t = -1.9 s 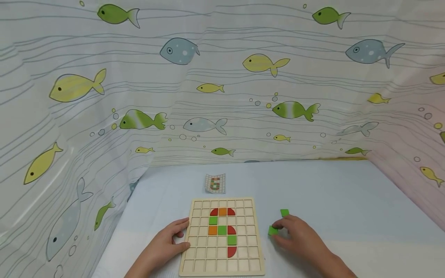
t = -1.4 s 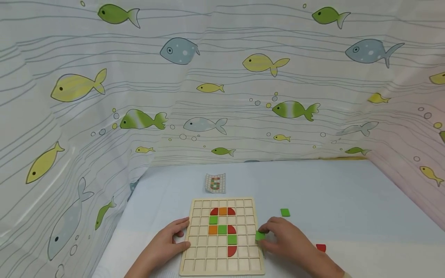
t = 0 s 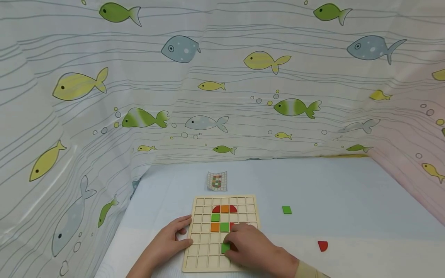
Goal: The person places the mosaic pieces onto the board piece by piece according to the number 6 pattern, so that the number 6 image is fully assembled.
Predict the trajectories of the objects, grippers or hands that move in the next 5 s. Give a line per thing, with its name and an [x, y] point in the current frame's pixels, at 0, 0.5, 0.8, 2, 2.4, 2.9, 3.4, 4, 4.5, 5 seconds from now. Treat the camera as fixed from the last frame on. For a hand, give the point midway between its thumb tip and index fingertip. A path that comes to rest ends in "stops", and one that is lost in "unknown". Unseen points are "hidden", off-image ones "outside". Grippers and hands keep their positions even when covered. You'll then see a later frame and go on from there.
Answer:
red quarter-circle mosaic tile: [323, 246] [323, 246] [323, 246] hidden hidden hidden [319, 244] [315, 245] [311, 245] [293, 235]
right hand: [221, 252] [218, 256] [219, 254] [273, 240] [288, 239] [308, 240] [314, 248] [312, 247] [309, 249] [292, 240]

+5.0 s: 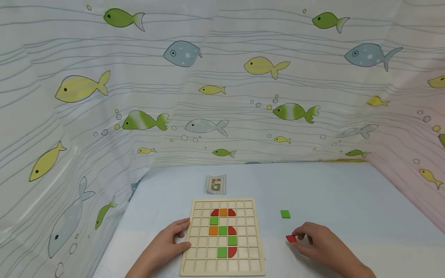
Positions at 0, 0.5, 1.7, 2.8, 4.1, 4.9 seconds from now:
red quarter-circle mosaic tile: [291, 239] [268, 237] [218, 249] [213, 251] stops
right hand: [290, 243] [266, 241] [215, 255] [209, 260] [233, 239] [267, 221]

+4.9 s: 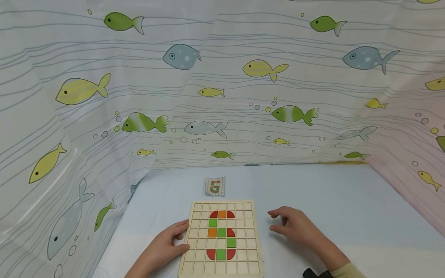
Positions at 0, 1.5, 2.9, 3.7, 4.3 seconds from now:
green square mosaic tile: hidden [284, 215] [255, 222] [226, 236] [215, 242]
right hand: [266, 223] [283, 219] [253, 226] [223, 240] [212, 247]

